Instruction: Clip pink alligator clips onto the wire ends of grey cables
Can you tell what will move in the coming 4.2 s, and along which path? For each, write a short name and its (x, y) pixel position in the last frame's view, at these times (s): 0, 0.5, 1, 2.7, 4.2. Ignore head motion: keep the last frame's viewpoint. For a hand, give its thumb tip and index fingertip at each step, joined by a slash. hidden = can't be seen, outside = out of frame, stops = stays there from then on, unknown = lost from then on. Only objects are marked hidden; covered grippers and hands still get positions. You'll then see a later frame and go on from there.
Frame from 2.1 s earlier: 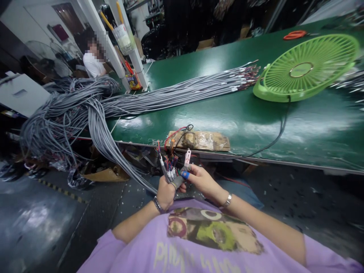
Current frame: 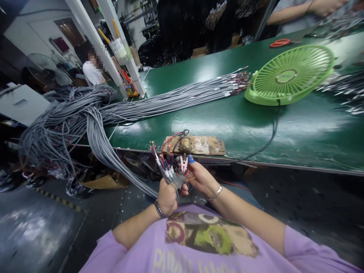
left hand: (186, 174)/(184, 180) (187, 177)/(184, 185) (187, 181)/(186, 189) (185, 177)/(184, 185) (181, 178)/(179, 185)

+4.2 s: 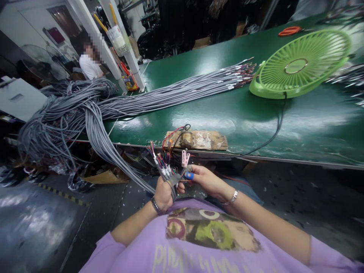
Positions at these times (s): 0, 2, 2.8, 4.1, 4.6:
bunch of grey cables with coloured wire ends: (166, 175) (169, 173) (168, 174) (176, 179) (166, 173)
left hand: (182, 173)/(180, 180) (188, 170)/(186, 176) (185, 169)/(184, 176) (194, 182)/(190, 188) (185, 169)/(183, 174)
right hand: (183, 175)/(187, 177) (188, 149)/(179, 158) (189, 152)/(177, 159) (183, 178)/(184, 178) (188, 150)/(185, 159)

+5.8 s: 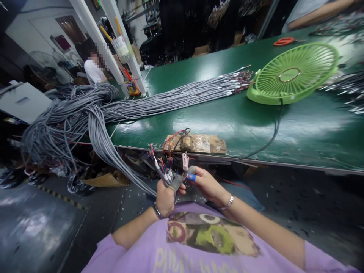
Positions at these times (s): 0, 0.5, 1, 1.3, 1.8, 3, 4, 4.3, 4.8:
bunch of grey cables with coloured wire ends: (167, 179) (166, 179) (165, 181) (164, 177) (167, 175) (166, 179) (160, 181) (159, 179) (168, 183)
left hand: (182, 175)/(183, 183) (182, 175)/(182, 182) (183, 183)/(183, 183) (183, 178)/(183, 177) (185, 176)/(185, 176) (181, 177)/(183, 178) (171, 178)/(172, 184) (172, 178)/(176, 181) (183, 186)/(188, 184)
right hand: (186, 175)/(189, 178) (185, 175)/(187, 177) (188, 164)/(188, 169) (186, 159)/(185, 167) (188, 152)/(175, 160) (194, 170)/(192, 173) (187, 177)/(188, 180) (180, 186)/(187, 188) (181, 190)/(180, 197)

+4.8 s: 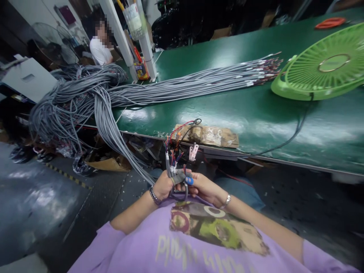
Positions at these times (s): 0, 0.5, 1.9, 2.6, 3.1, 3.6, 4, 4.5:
left hand: (188, 176)/(192, 175) (183, 165)/(184, 164) (193, 175)/(187, 182) (183, 169)/(183, 177) (189, 171)/(186, 179) (186, 169)/(185, 179) stops
right hand: (185, 180)/(183, 186) (182, 187)/(185, 183) (183, 171)/(188, 172) (183, 168)/(187, 171) (180, 169)/(182, 171) (181, 167)/(186, 170) stops

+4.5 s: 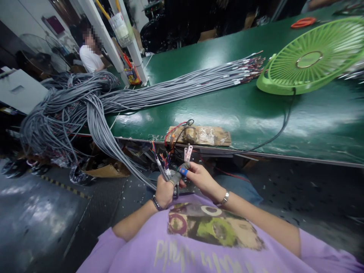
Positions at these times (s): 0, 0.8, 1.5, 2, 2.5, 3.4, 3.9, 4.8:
bunch of grey cables with coloured wire ends: (166, 174) (170, 168) (175, 163) (171, 169) (174, 163) (170, 167) (174, 166) (170, 168)
left hand: (182, 171)/(181, 182) (188, 172)/(180, 175) (191, 169)/(185, 172) (189, 174)/(182, 176) (190, 169)/(185, 171) (191, 168)/(186, 175) (194, 165)/(189, 175) (189, 165)/(186, 172)
right hand: (177, 169)/(183, 172) (188, 144)/(185, 156) (186, 143)/(182, 153) (187, 145)/(182, 153) (186, 143)/(181, 151) (192, 148)/(189, 157) (186, 145)/(181, 151) (191, 146)/(186, 155)

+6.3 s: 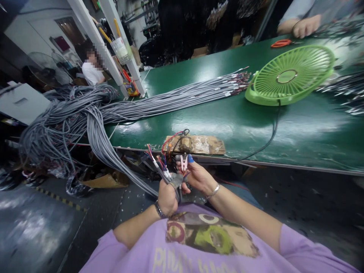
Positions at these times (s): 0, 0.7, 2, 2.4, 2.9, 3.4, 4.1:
bunch of grey cables with coloured wire ends: (167, 177) (169, 183) (170, 184) (163, 182) (163, 182) stops
left hand: (183, 173)/(182, 181) (185, 180)/(184, 192) (190, 189)/(185, 194) (180, 179)/(177, 185) (180, 180)/(178, 186) (178, 178)/(176, 184) (177, 177)/(174, 183)
right hand: (183, 155)/(179, 159) (187, 174)/(185, 178) (177, 181)/(182, 182) (178, 178)/(183, 182) (174, 178)/(179, 180) (177, 178)/(182, 179) (185, 174)/(189, 178)

